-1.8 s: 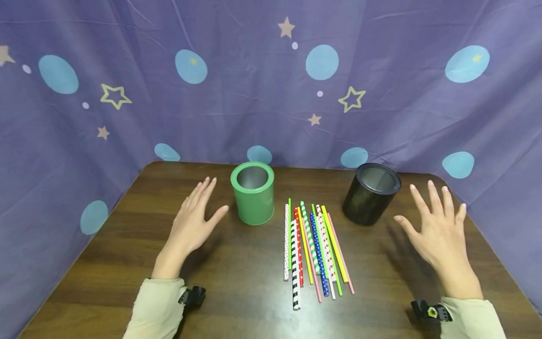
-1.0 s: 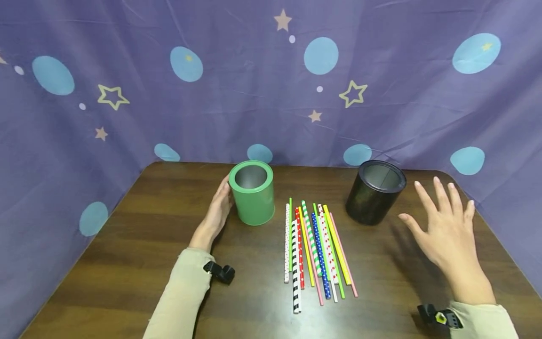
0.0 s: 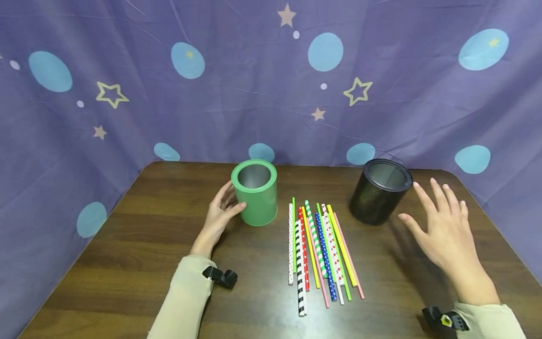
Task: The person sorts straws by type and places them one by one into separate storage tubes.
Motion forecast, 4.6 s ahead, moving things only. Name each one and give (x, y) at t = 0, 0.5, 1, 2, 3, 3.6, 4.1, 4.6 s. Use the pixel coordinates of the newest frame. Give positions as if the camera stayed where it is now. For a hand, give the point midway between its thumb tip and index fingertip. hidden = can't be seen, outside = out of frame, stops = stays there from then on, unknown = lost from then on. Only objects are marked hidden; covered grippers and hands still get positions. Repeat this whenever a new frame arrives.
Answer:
pink straw: (349, 254) (349, 254) (349, 254) (349, 254) (359, 243) (345, 211) (323, 180) (308, 148)
right hand: (402, 196) (397, 195) (353, 220) (334, 227) (348, 221) (343, 188) (328, 163) (318, 135)

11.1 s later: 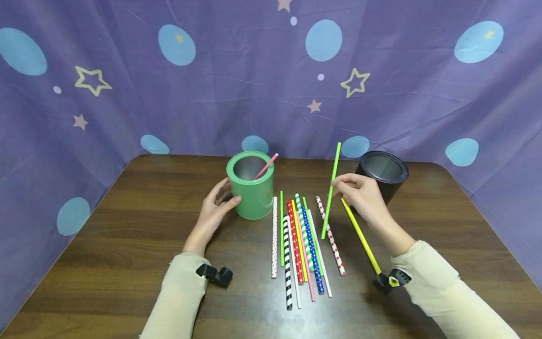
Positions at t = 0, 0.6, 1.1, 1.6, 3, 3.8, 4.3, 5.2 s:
green straw: (331, 190) (315, 158) (300, 138) (279, 155) (269, 167) stops
white straw: (320, 252) (320, 252) (320, 252) (320, 252) (320, 252) (320, 252) (322, 252) (330, 247)
right hand: (327, 184) (312, 157) (296, 138) (275, 155) (290, 187) (310, 226) (312, 235) (318, 237)

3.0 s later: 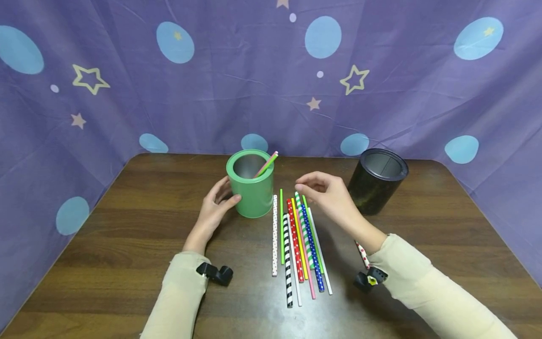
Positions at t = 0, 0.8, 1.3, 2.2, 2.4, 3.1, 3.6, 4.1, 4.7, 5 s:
white straw: (320, 250) (320, 250) (321, 250) (329, 246) (331, 245) (328, 231) (321, 203) (315, 168) (303, 143) (295, 145)
right hand: (290, 185) (310, 224) (312, 233) (318, 235) (319, 236) (318, 222) (314, 194) (313, 165) (303, 142) (292, 144)

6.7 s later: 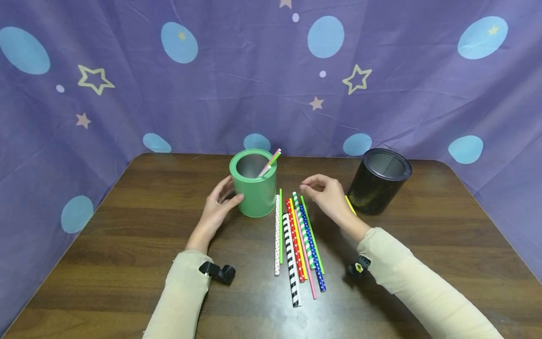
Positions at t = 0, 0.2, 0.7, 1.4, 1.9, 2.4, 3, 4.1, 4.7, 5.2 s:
green straw: (313, 234) (313, 234) (312, 235) (322, 230) (325, 222) (328, 217) (323, 197) (321, 145) (301, 147) (279, 162)
right hand: (296, 186) (296, 192) (297, 200) (297, 204) (301, 205) (303, 188) (319, 162) (346, 118) (321, 129) (293, 150)

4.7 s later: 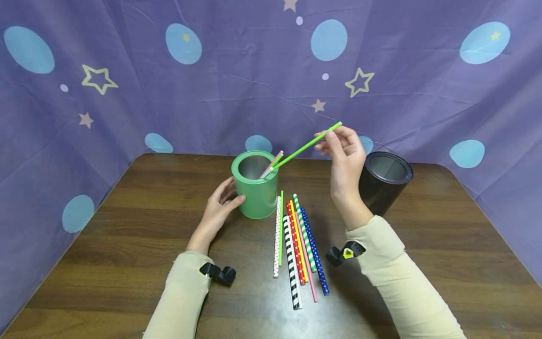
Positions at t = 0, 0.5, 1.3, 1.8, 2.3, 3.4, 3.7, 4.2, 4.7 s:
green straw: (303, 149) (281, 164) (258, 175) stops
pink straw: (307, 257) (307, 257) (307, 257) (307, 257) (307, 257) (308, 256) (307, 256) (315, 251) (316, 235)
right hand: (324, 131) (295, 152) (286, 179) (290, 212) (294, 227) (293, 235) (293, 236) (298, 233) (303, 214)

